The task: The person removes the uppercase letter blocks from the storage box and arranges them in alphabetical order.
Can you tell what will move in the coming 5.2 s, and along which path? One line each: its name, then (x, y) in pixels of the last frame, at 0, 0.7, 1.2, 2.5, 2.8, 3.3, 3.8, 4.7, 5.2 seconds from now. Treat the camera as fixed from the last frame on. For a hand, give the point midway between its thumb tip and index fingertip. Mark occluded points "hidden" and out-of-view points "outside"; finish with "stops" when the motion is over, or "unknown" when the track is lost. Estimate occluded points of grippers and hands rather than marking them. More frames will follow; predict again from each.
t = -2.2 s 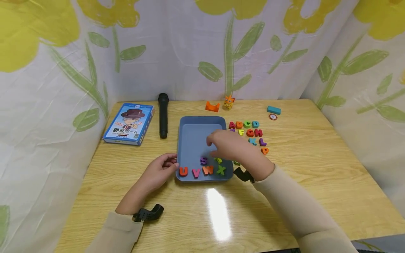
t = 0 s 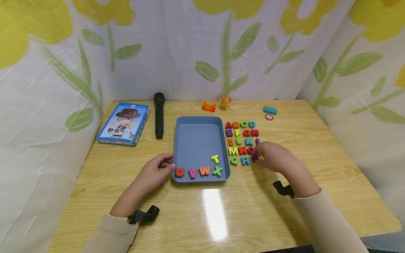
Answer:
yellow letter T block: (215, 159) (215, 159) (215, 159) (259, 148) (265, 159) stops
red-orange letter U block: (180, 172) (180, 172) (180, 172) (180, 172) (180, 172) (180, 172) (180, 172) (179, 171) (192, 159)
right hand: (249, 159) (243, 149) (210, 157) (252, 150) (259, 159) (258, 160) (234, 151) (178, 172) (188, 163)

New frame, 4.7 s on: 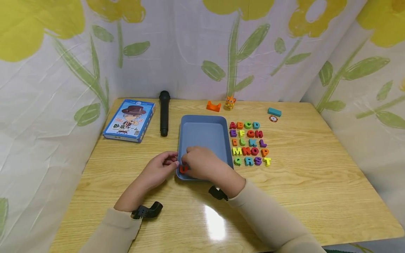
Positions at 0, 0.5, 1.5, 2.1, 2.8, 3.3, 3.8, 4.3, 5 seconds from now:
red-orange letter U block: (183, 169) (197, 158) (241, 170) stops
pink letter V block: (196, 172) (196, 172) (196, 172) (196, 172) (196, 172) (196, 171) (215, 157) (253, 169) (251, 173)
right hand: (182, 170) (193, 161) (236, 171) (236, 171) (191, 170) (192, 172) (210, 160) (247, 170) (241, 167)

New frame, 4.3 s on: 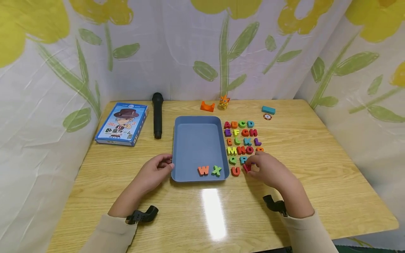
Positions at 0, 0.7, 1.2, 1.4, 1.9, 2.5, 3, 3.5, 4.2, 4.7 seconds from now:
orange letter W block: (203, 171) (203, 171) (203, 171) (203, 171) (203, 170) (201, 163) (257, 153) (256, 170) stops
right hand: (241, 169) (236, 167) (198, 165) (196, 167) (197, 171) (196, 164) (247, 156) (248, 171) (239, 165) (209, 171)

